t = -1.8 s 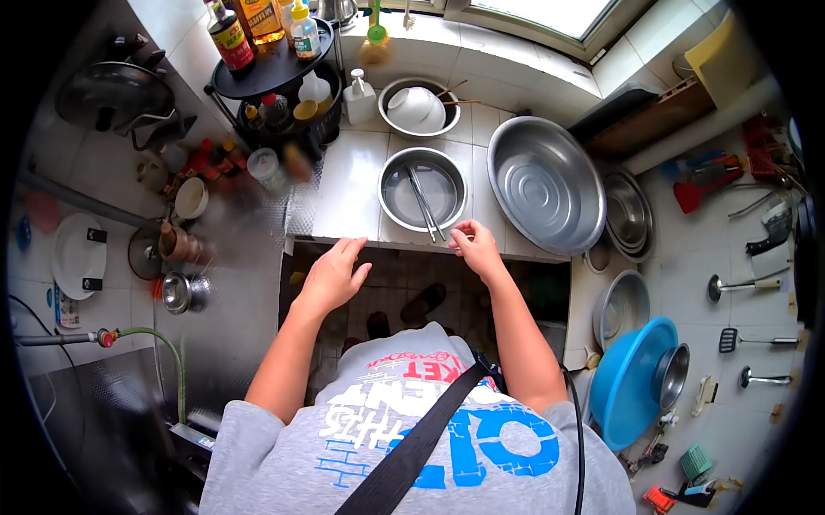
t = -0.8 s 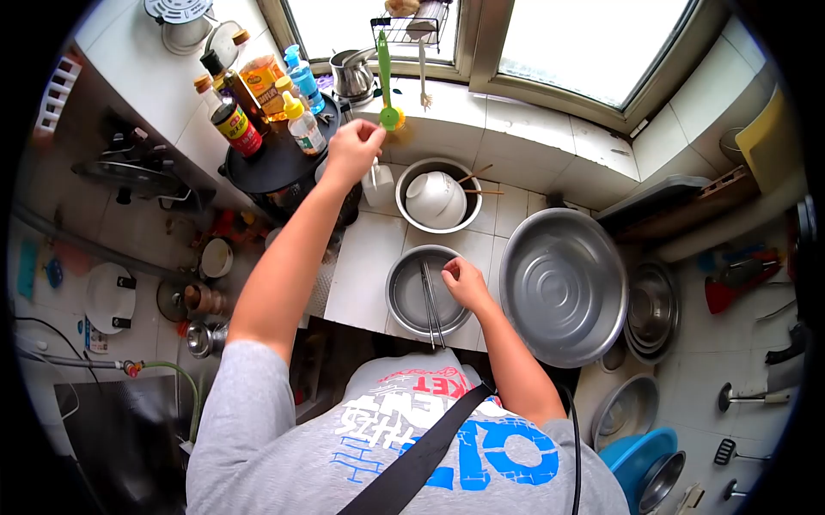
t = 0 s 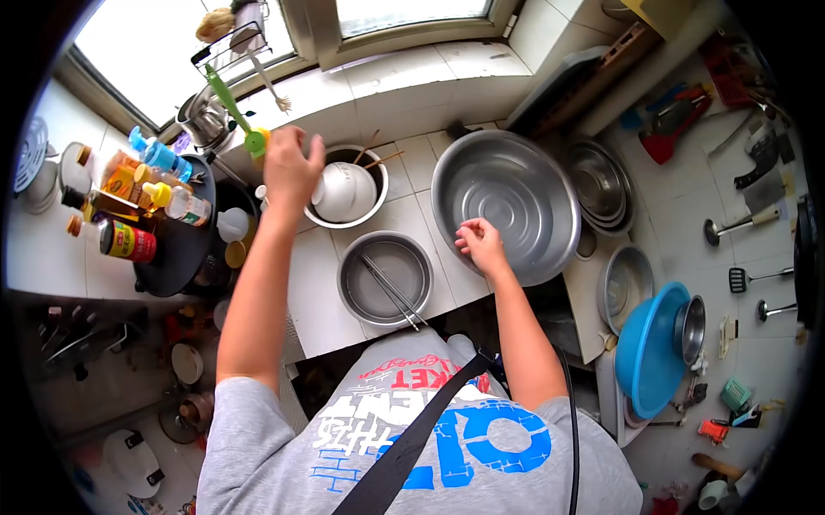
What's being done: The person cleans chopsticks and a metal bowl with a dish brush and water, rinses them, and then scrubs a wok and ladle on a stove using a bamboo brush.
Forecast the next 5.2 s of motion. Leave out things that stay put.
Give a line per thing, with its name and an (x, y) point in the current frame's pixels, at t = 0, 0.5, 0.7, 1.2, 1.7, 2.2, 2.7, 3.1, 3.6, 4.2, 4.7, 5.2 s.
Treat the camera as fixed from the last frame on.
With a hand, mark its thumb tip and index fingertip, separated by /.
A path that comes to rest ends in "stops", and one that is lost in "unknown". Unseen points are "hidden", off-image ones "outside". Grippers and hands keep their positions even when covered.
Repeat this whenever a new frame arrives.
green dish brush with yellow bristles: (236, 113) (236, 113) (236, 113) (236, 113) (236, 113) (236, 113) (236, 113) (236, 113) (237, 112) (370, 233) (412, 261) (406, 265)
pair of black chopsticks: (393, 292) (393, 292) (393, 292) (393, 292) (393, 292) (393, 292) (393, 292) (393, 292) (393, 292) (393, 292) (397, 292) (364, 278)
left hand: (318, 138)/(303, 136) (491, 216)/(489, 219) (485, 207)/(490, 209) (511, 201)/(521, 206) (484, 181)/(503, 187) (511, 176)/(507, 189) (498, 194)/(496, 200) (382, 146)/(375, 143) (240, 94)/(223, 104) (378, 242)/(381, 234) (410, 297)/(389, 292) (356, 298)/(347, 291)
right hand: (463, 228)/(462, 227) (518, 218)/(512, 219) (509, 201)/(498, 198) (515, 190)/(512, 190) (502, 195)/(492, 185) (540, 172)/(537, 186) (525, 193)/(519, 195) (499, 200)/(500, 200) (484, 227)/(485, 224) (432, 224)/(425, 217) (431, 274)/(429, 260) (423, 279)/(422, 269)

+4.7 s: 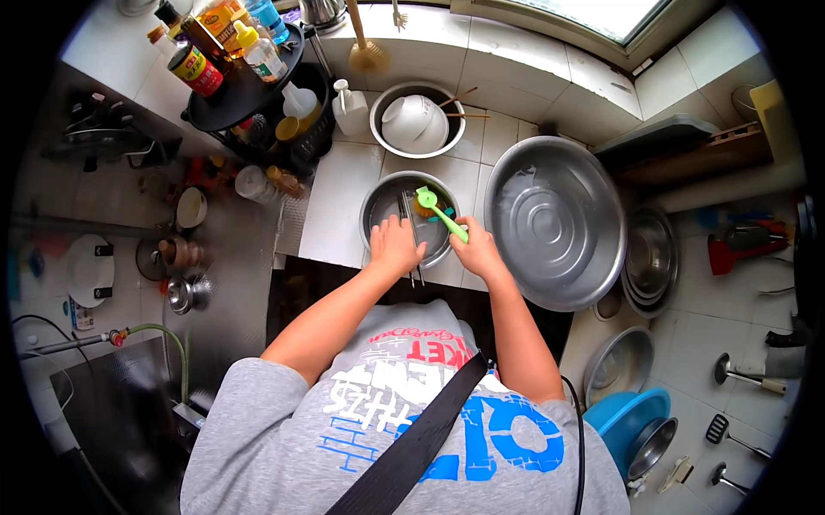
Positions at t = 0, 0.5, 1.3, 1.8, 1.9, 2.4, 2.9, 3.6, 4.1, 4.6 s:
green dish brush with yellow bristles: (442, 215) (434, 216) (426, 216) (425, 216) (425, 217) (405, 221) (413, 217) (425, 219) (423, 220) (413, 227)
pair of black chopsticks: (412, 238) (390, 211) (361, 203) (367, 214) (393, 206) (363, 240) (375, 239) (386, 213) (389, 212) (374, 233)
left hand: (421, 246)/(405, 232) (372, 222)/(367, 211) (378, 209)/(377, 206) (377, 210)/(376, 206) (385, 214)/(382, 215) (381, 228)/(376, 232) (385, 237)/(385, 230) (376, 215)/(378, 205) (381, 217)/(384, 209) (392, 222)/(390, 222)
right hand: (453, 235)/(459, 222) (443, 236)/(447, 227) (427, 238)/(438, 230) (426, 237)/(436, 232) (427, 238)/(436, 233) (409, 239)/(417, 232) (414, 237)/(422, 230) (426, 241)/(435, 233) (423, 241)/(431, 233) (415, 247)/(423, 239)

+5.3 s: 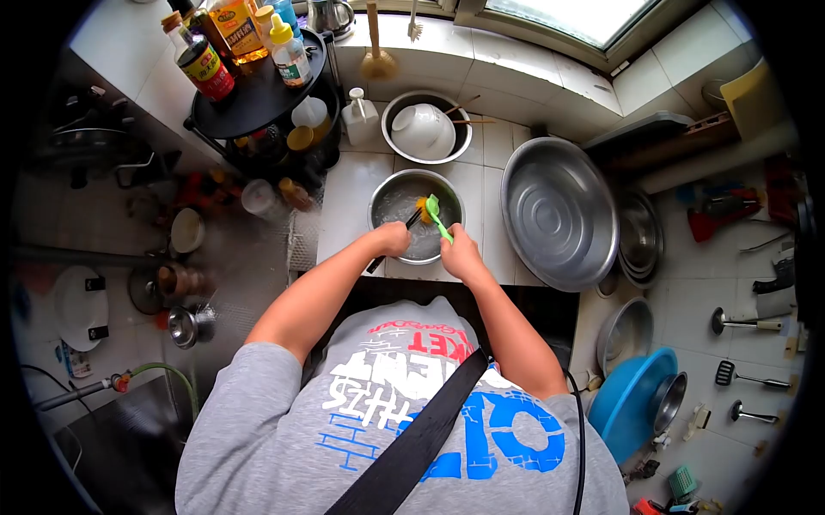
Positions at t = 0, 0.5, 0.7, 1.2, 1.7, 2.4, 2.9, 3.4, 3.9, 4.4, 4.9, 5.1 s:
pair of black chopsticks: (394, 241) (394, 237) (398, 229) (393, 231) (398, 237) (395, 237) (393, 239) (409, 226) (412, 227) (394, 239) stops

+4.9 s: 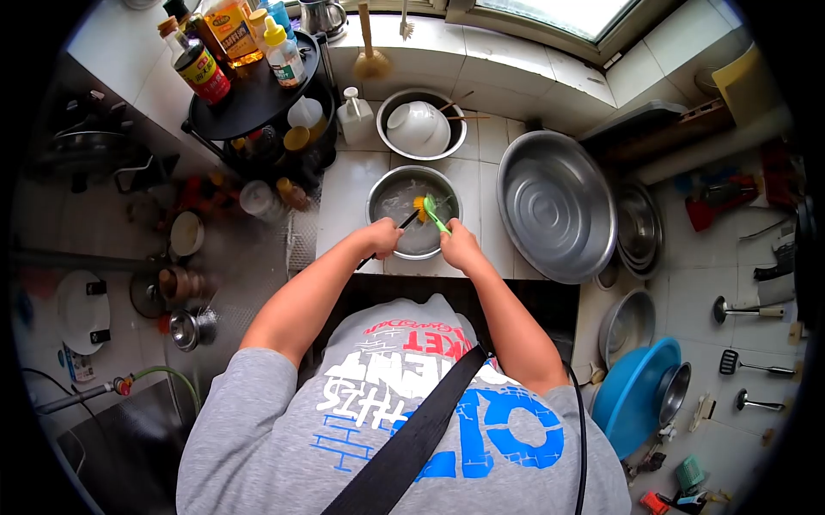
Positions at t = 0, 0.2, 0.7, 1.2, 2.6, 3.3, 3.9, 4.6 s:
green dish brush with yellow bristles: (437, 220) (426, 224) (423, 228) (432, 221) (431, 218) (422, 227) (422, 229) (440, 220)
pair of black chopsticks: (388, 239) (388, 236) (393, 229) (399, 222) (393, 229) hidden hidden (402, 216)
left hand: (402, 230)/(393, 247) (404, 226)/(390, 242) (394, 234)/(393, 225) (392, 231)/(393, 226) (393, 232)/(391, 231) (397, 231)/(393, 228) (397, 232)/(399, 230) (396, 228)/(397, 222)

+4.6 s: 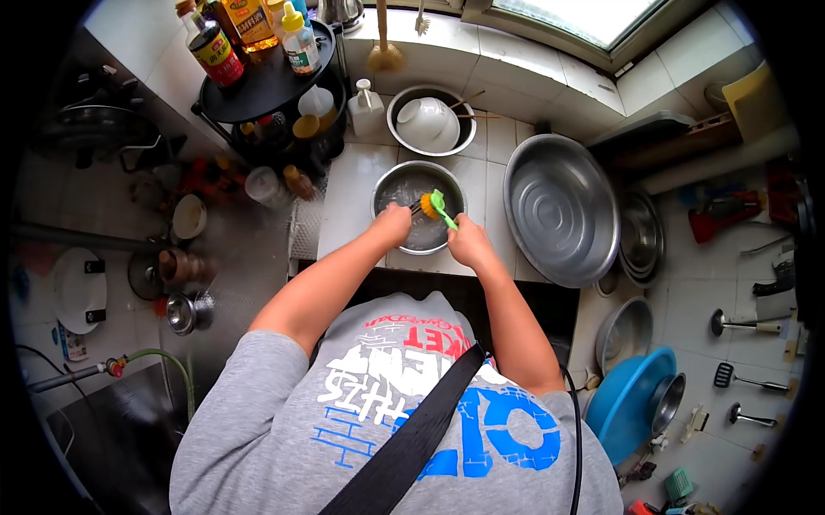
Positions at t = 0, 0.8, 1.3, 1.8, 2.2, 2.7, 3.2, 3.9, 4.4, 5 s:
green dish brush with yellow bristles: (446, 216) (453, 219) (454, 220) (448, 213) (427, 225) (438, 216) (435, 219) (436, 215) (437, 203) (436, 198)
pair of black chopsticks: (407, 210) (417, 214) (415, 223) (409, 218) (395, 223) (398, 227) (398, 221) (399, 224) (404, 229) (414, 229)
left hand: (400, 222)/(402, 216) (410, 231)/(405, 221) (416, 235)/(414, 224) (413, 220)/(406, 225) (395, 230)/(395, 233) (401, 236)/(405, 240) (397, 229)/(395, 223) (393, 233)/(394, 231) (409, 216)/(409, 203) (439, 202)/(438, 214)
right hand: (451, 230)/(459, 227) (455, 237)/(463, 230) (455, 237)/(464, 230) (448, 231)/(455, 225) (432, 238)/(438, 233) (437, 229)/(442, 228) (440, 234)/(446, 229) (439, 230)/(445, 228) (444, 234)/(435, 201) (434, 229)/(431, 201)

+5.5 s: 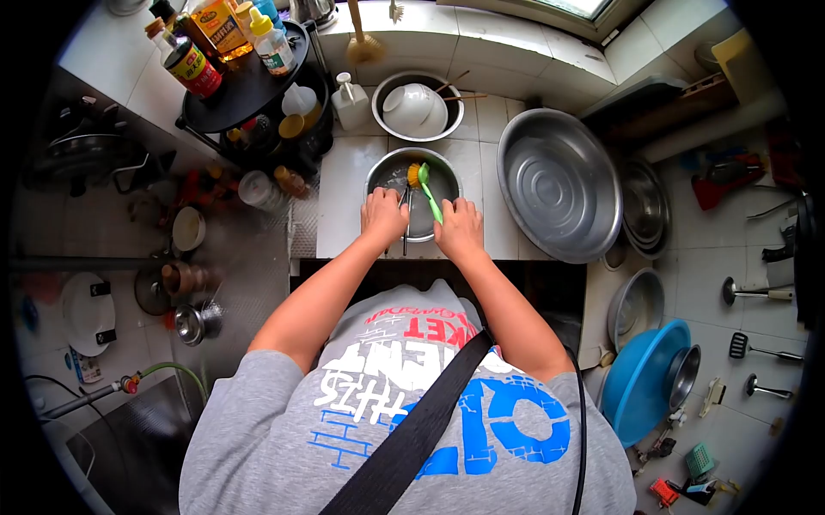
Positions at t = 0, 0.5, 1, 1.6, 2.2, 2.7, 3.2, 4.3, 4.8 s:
green dish brush with yellow bristles: (432, 200) (433, 214) (434, 195) (435, 198) (434, 198) (431, 200) (425, 207) stops
pair of black chopsticks: (405, 219) (406, 200) (395, 213) (400, 211) (400, 210) (396, 213) (384, 225) (391, 216) (401, 209)
left hand: (406, 205)/(395, 197) (409, 206)/(400, 212) (401, 215)/(398, 219) (397, 221)/(395, 220) (398, 222)/(395, 220) (397, 214)/(396, 226) (397, 209)/(397, 219) (396, 219)/(393, 216) (393, 222)/(392, 219)
right hand: (439, 222)/(445, 206) (440, 226)/(442, 216) (438, 208)/(440, 200) (438, 208)/(439, 202) (436, 214)/(436, 204) (435, 214)/(434, 207) (433, 219)/(431, 210) (427, 224)/(426, 213) (430, 225)/(430, 217)

